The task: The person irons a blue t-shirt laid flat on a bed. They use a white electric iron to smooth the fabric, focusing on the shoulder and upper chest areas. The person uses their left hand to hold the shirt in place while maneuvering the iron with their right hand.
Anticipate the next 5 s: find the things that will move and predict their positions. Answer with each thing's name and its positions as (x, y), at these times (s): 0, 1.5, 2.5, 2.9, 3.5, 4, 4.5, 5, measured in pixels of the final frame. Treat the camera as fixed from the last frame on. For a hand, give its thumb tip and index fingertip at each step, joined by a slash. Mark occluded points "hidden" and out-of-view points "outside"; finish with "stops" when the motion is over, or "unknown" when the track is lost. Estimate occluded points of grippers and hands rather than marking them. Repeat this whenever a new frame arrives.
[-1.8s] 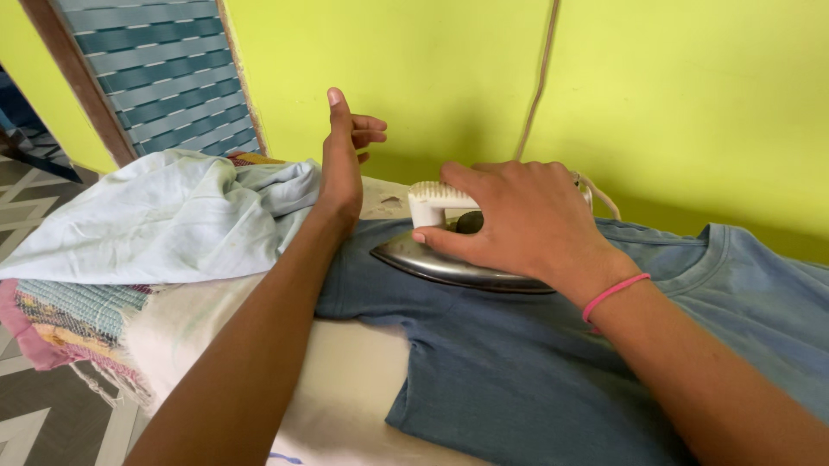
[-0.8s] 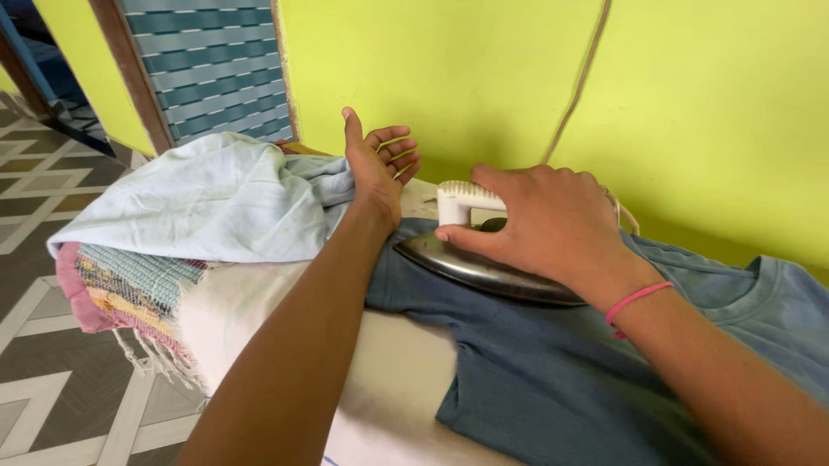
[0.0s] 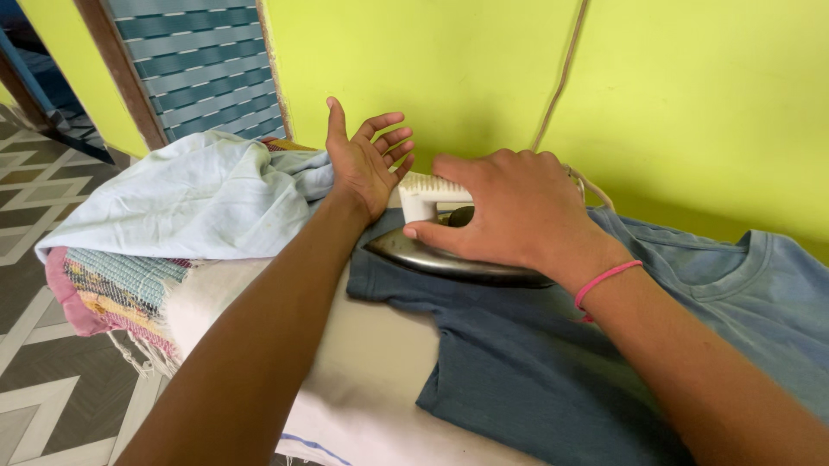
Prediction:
electric iron with white handle: (464, 241) (440, 252) (454, 239) (451, 256) (450, 293) (508, 274) (542, 233) (563, 246)
blue t-shirt: (609, 369) (609, 369) (609, 369) (609, 369) (609, 369) (609, 369) (665, 375) (659, 369)
left hand: (325, 101)/(396, 119) (321, 97)/(387, 119) (378, 101)/(416, 140) (392, 111)/(415, 148) (395, 113)/(415, 151) (412, 124)/(423, 158) (460, 188)/(440, 192) (439, 220)/(441, 217)
right hand: (414, 234)/(453, 193) (390, 251)/(432, 196) (400, 227)/(437, 169) (399, 253)/(437, 199) (411, 308)/(448, 251) (459, 278)/(493, 226) (489, 214)/(529, 167) (512, 227)/(555, 189)

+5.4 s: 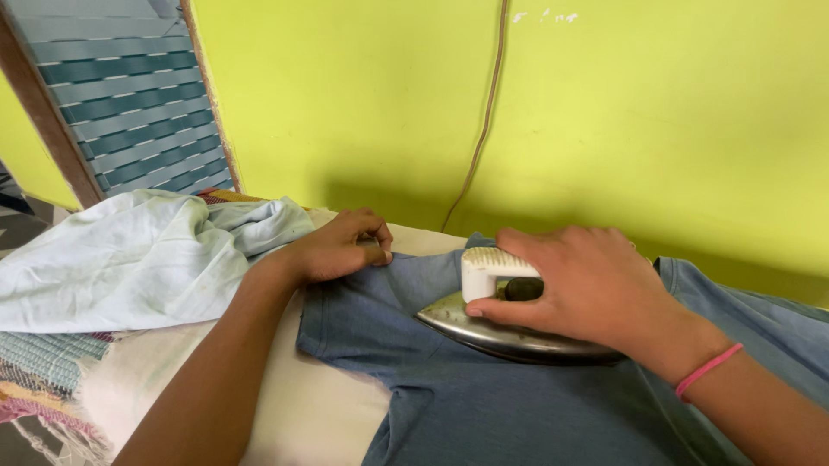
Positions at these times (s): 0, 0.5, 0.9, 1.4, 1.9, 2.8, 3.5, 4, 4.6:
electric iron with white handle: (521, 313) (522, 282) (522, 273) (514, 298) (506, 308) (514, 300) (569, 291) (565, 308) (531, 296)
blue t-shirt: (583, 404) (578, 406) (582, 400) (593, 405) (603, 413) (576, 410) (614, 404) (618, 411) (612, 417)
left hand: (384, 259)/(386, 253) (387, 251)/(376, 246) (404, 261)/(371, 263) (401, 256)/(368, 261) (429, 229)/(415, 224) (450, 249)/(444, 235) (494, 263)/(493, 251) (490, 247)/(480, 237) (505, 228)/(503, 218)
right hand: (475, 309)/(508, 250) (474, 269)/(511, 225) (475, 255)/(516, 218) (467, 303)/(482, 236) (463, 312)/(495, 262) (468, 300)/(488, 242) (536, 289)/(592, 241) (528, 313)/(573, 259) (486, 298)/(513, 219)

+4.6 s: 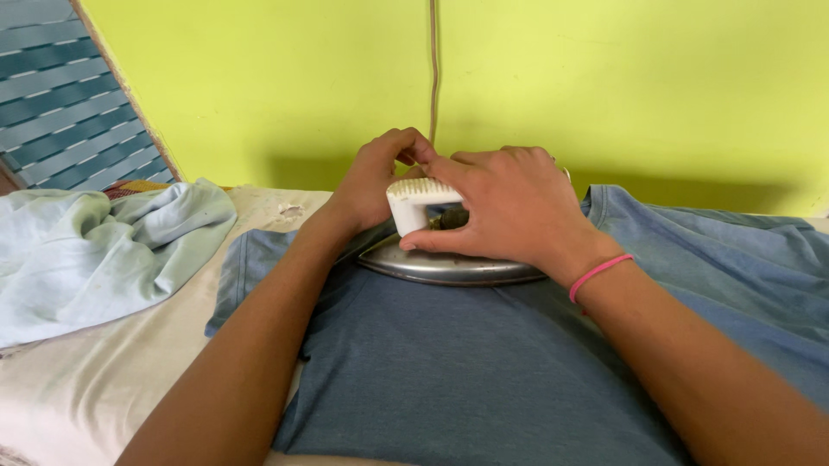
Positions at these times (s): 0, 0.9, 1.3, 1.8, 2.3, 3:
electric iron with white handle: (456, 239) (445, 275) (456, 243) (475, 262) (463, 229) (423, 265)
left hand: (429, 174)/(427, 164) (451, 217)/(462, 192) (451, 201)/(453, 183) (449, 209)/(451, 190) (430, 194)/(432, 173) (429, 199)/(432, 179)
right hand: (407, 249)/(431, 162) (403, 285)/(435, 230) (411, 251)/(444, 186) (435, 289)/(452, 226) (417, 240)/(461, 168) (390, 287)/(427, 199)

